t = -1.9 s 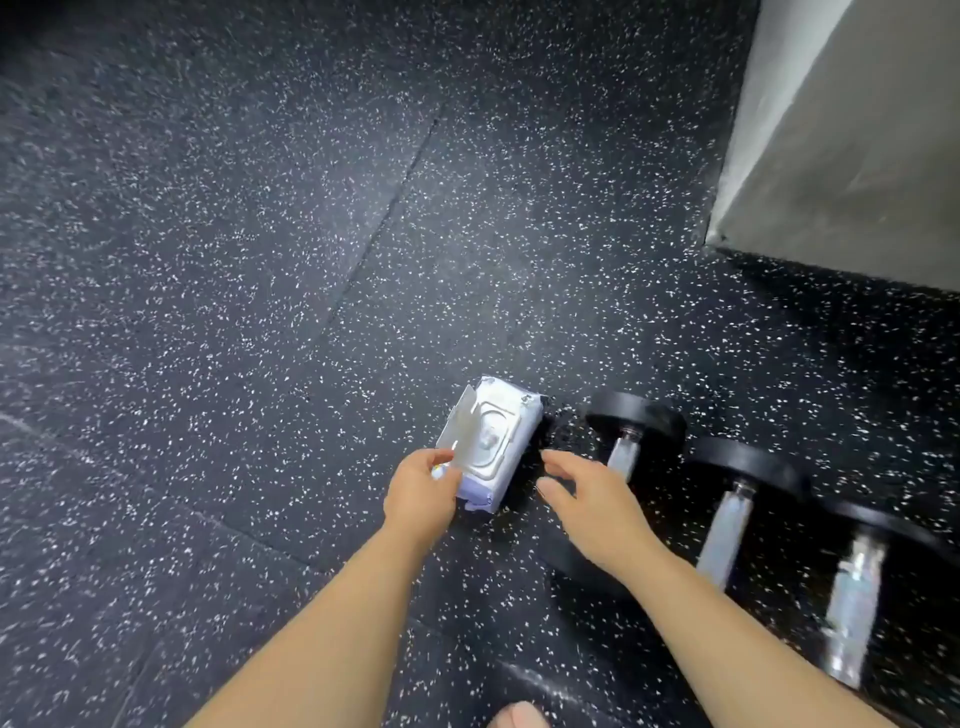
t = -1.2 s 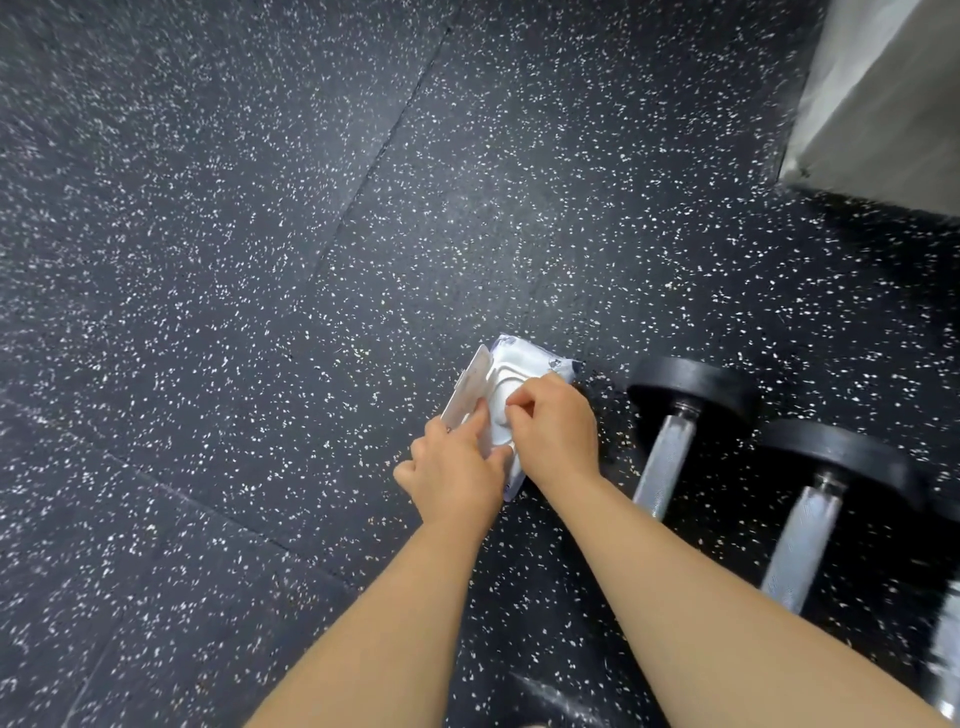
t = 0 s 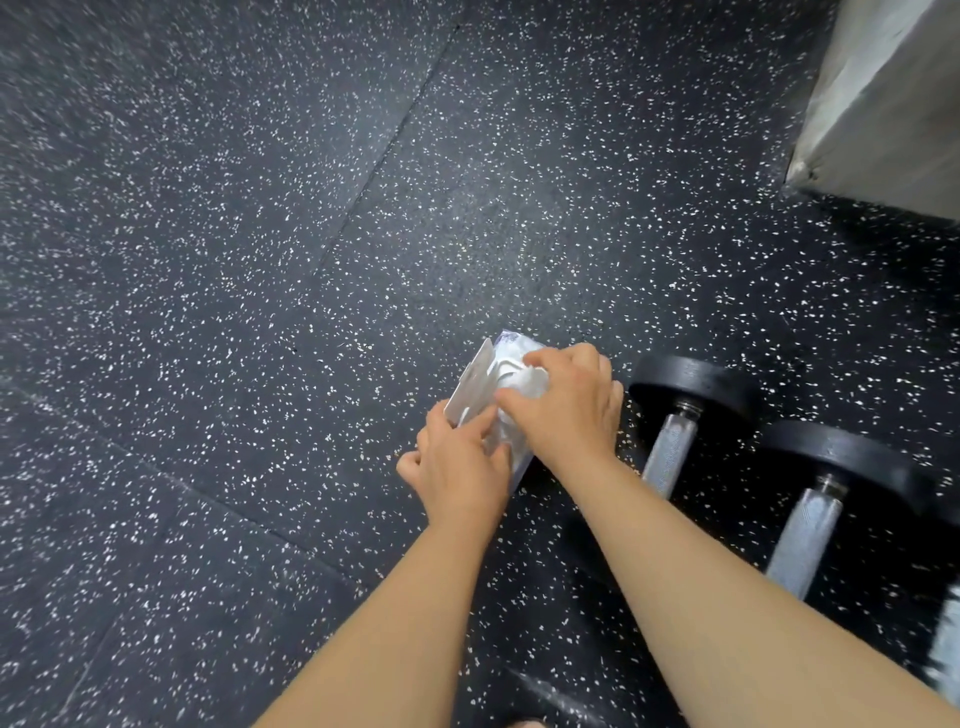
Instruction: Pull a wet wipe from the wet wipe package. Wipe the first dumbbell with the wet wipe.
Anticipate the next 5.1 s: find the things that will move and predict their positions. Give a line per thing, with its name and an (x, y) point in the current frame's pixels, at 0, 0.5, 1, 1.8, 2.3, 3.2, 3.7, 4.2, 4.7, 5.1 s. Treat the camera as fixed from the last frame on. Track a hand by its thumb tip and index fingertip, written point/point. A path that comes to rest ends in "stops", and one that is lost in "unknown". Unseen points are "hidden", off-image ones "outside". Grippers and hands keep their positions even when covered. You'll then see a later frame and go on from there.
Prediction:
white wet wipe: (525, 384) (517, 415) (571, 397) outside hidden outside (818, 529) (676, 479) (622, 479) (615, 481)
small black dumbbell with chrome handle: (665, 465) (665, 465) (665, 465) (665, 465) (665, 465) (665, 465) (665, 465) (665, 465) (639, 476) (625, 498)
left hand: (501, 439)/(502, 407) (507, 432)/(510, 413) (506, 435)/(499, 411) outside unknown
right hand: (499, 385)/(523, 357) (521, 420)/(526, 443) (596, 353)/(577, 358) unknown

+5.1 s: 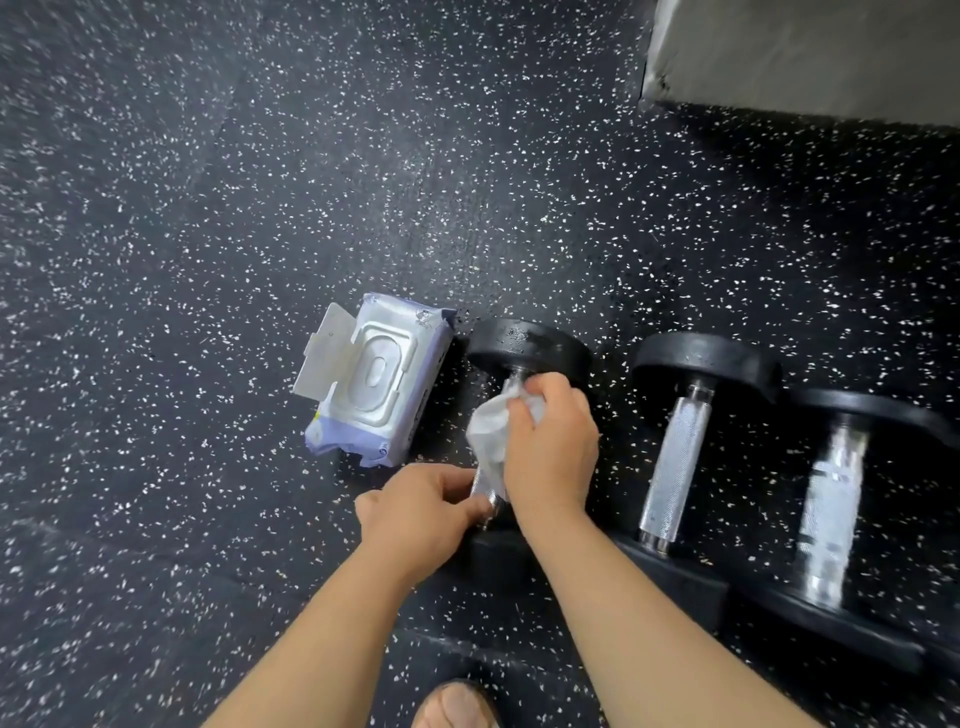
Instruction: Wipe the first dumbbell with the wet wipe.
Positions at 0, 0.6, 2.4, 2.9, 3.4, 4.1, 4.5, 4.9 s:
white wet wipe: (495, 428) (478, 445) (509, 459) (509, 416) (491, 390) (462, 463) (485, 400) (570, 426)
small black dumbbell with chrome handle: (499, 443) (476, 440) (480, 442) (482, 443) (483, 456) (493, 443) (494, 456) (530, 458)
left hand: (489, 484)/(497, 497) (479, 486)/(479, 491) (486, 498)/(494, 480) (493, 501)/(493, 478) (452, 508)/(486, 493) (435, 514)/(463, 482) (457, 519)/(460, 474) (513, 512)/(523, 482)
right hand: (522, 399)/(523, 392) (472, 451)/(463, 441) (508, 458)/(492, 449) (520, 415)/(510, 431) (526, 427)/(487, 403) (494, 503)/(455, 500) (513, 443)/(488, 439) (583, 434)/(556, 408)

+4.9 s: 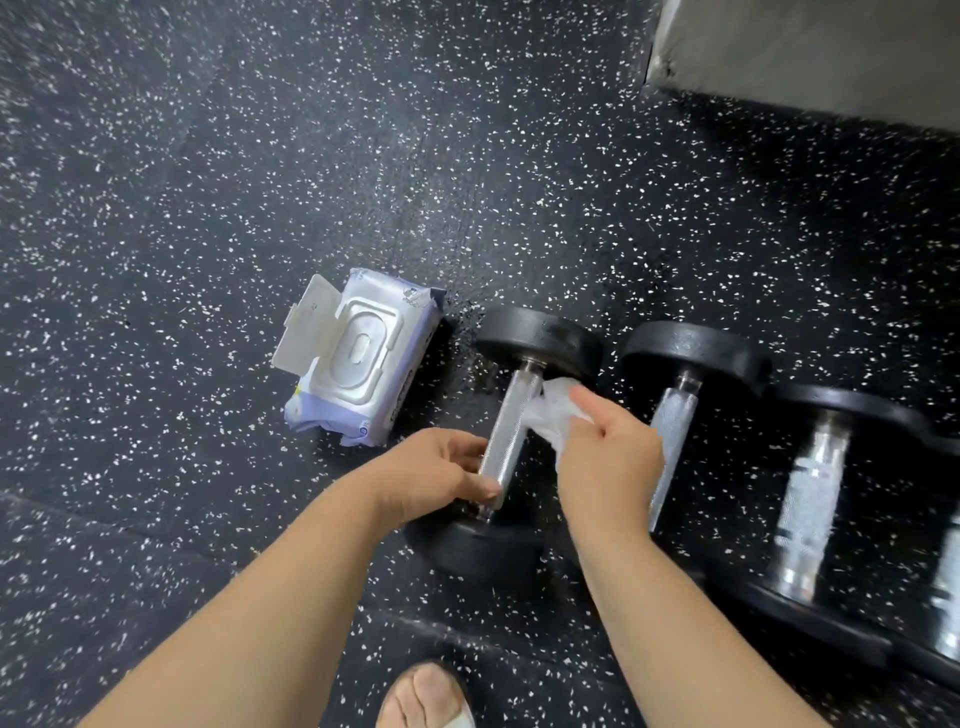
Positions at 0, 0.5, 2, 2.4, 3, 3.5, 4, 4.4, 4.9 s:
white wet wipe: (555, 411) (520, 434) (513, 445) (526, 412) (537, 391) (534, 392) (541, 417) (528, 381) (482, 474)
small black dumbbell with chrome handle: (509, 437) (498, 424) (509, 443) (499, 438) (483, 422) (483, 418) (498, 424) (483, 418) (467, 424)
left hand: (493, 496)/(505, 467) (481, 447)/(469, 467) (434, 480)/(437, 488) (448, 476)/(456, 461) (459, 479)/(475, 453) (462, 455)/(449, 459) (505, 454)/(484, 471) (491, 448)/(475, 434) (470, 443)/(470, 449)
right hand: (568, 421)/(541, 393) (521, 413)/(514, 399) (536, 440)/(514, 439) (515, 422)/(502, 414) (523, 388)/(522, 382) (515, 407)/(514, 386) (533, 422)/(524, 412) (523, 391)/(523, 386) (478, 463)/(483, 511)

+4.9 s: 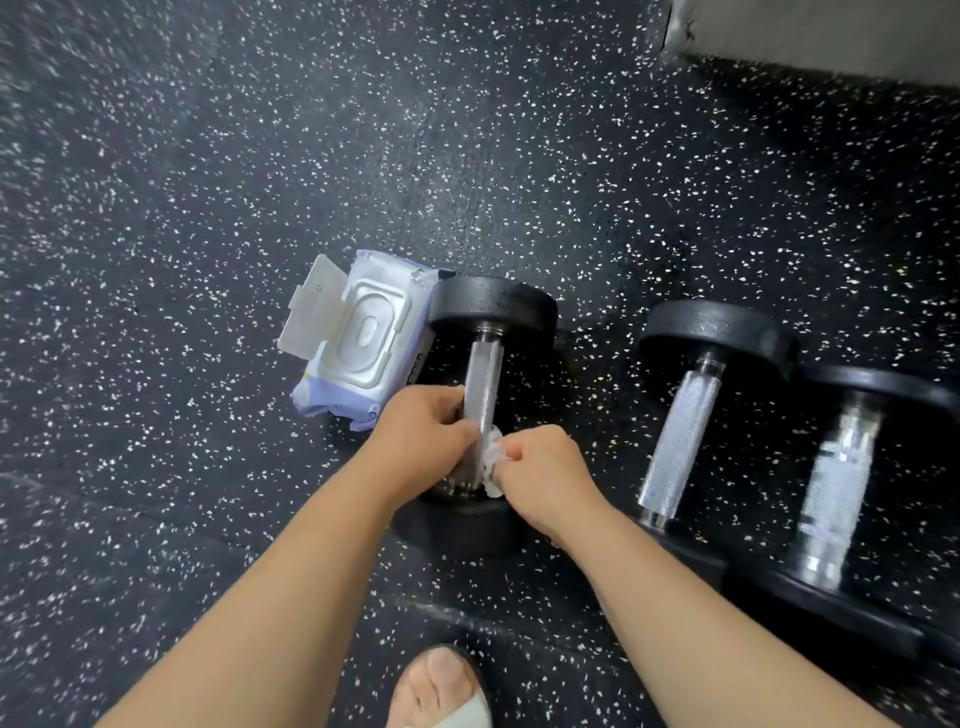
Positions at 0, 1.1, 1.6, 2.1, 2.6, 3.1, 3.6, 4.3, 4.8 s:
white wet wipe: (494, 459) (540, 407) (517, 397) (543, 410) (554, 396) (547, 409) (533, 411) (561, 380) (573, 390)
small black dumbbell with chrome handle: (478, 408) (502, 453) (473, 445) (502, 466) (519, 468) (504, 464) (497, 470) (530, 463) (529, 450)
left hand: (482, 428)/(481, 434) (513, 455)/(490, 439) (480, 441)/(469, 441) (530, 473)/(525, 461) (558, 470)/(550, 463) (532, 430)/(506, 440) (511, 470)/(504, 460) (572, 462)/(565, 457) (569, 457)/(555, 451)
right hand: (490, 449)/(495, 497) (520, 397)/(529, 388) (509, 394)/(518, 386) (532, 407)/(540, 398) (536, 397)/(549, 386) (532, 410)/(550, 405) (520, 417)/(538, 406) (537, 372)/(530, 371) (566, 386)/(579, 378)

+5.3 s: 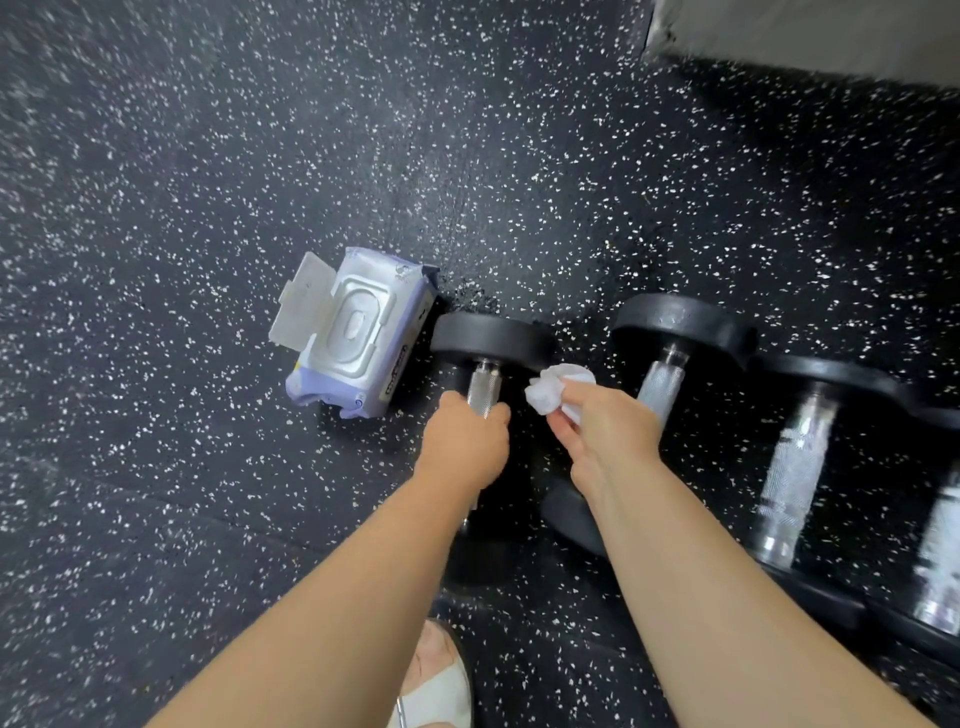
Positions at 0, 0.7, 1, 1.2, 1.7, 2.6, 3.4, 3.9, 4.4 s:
white wet wipe: (557, 389) (524, 389) (600, 320) (567, 299) (584, 351) (493, 284) (515, 312) (577, 356) (591, 355)
small black dumbbell with chrome handle: (474, 440) (484, 448) (498, 436) (494, 439) (486, 445) (469, 453) (471, 458) (463, 463) (459, 451)
left hand: (500, 408)/(474, 412) (522, 429)/(505, 429) (539, 410)/(513, 424) (518, 392)/(510, 418) (533, 423)/(505, 430) (507, 436)/(485, 442) (539, 429)/(495, 445) (528, 428)/(485, 449) (522, 411)/(486, 431)
right hand: (535, 404)/(544, 381) (511, 390)/(517, 373) (597, 344)/(580, 308) (543, 356)/(545, 300) (580, 345)/(566, 341) (524, 307)/(501, 280) (506, 313)/(497, 328) (573, 379)/(559, 390) (603, 368)/(572, 366)

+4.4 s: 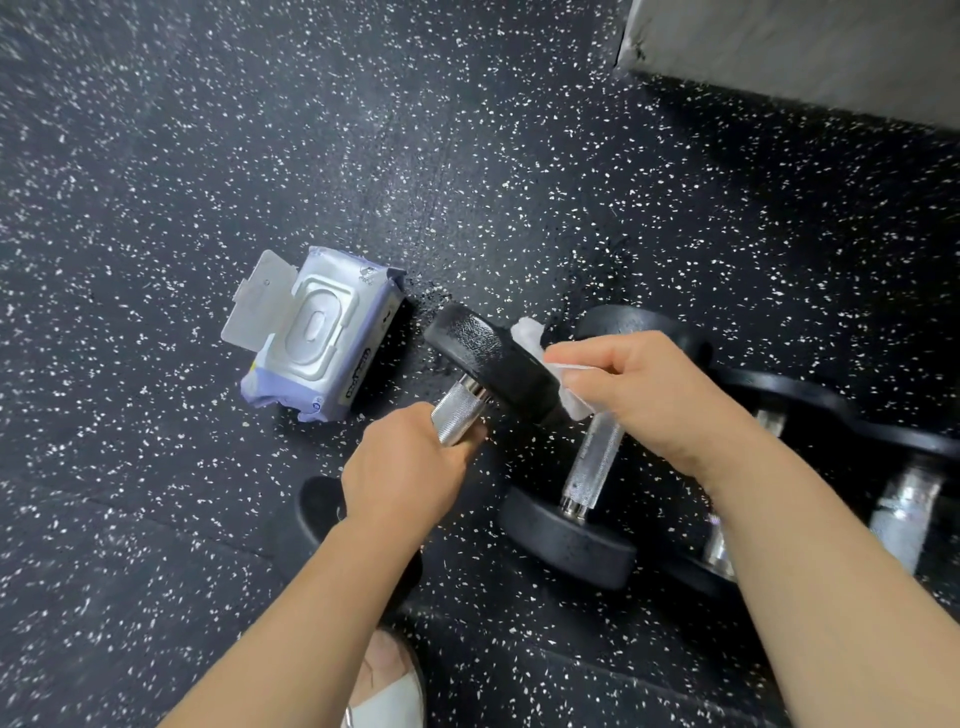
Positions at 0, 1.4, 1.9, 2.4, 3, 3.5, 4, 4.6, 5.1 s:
white wet wipe: (549, 365) (547, 361) (465, 310) (565, 385) (558, 405) (528, 388) (469, 351) (490, 358) (546, 412)
left hand: (482, 418)/(446, 437) (490, 421)/(453, 449) (495, 427)/(457, 453) (484, 413)/(452, 439) (482, 421)/(447, 430) (462, 435)/(437, 394) (425, 409)/(479, 439) (450, 407)/(453, 403) (459, 415)/(451, 415)
right hand: (560, 378)/(530, 375) (526, 356)/(523, 358) (482, 307)/(451, 307) (563, 377)/(541, 369) (549, 412)/(561, 419) (566, 356)/(559, 378) (467, 330)/(482, 367) (477, 347)/(487, 343) (538, 372)/(538, 395)

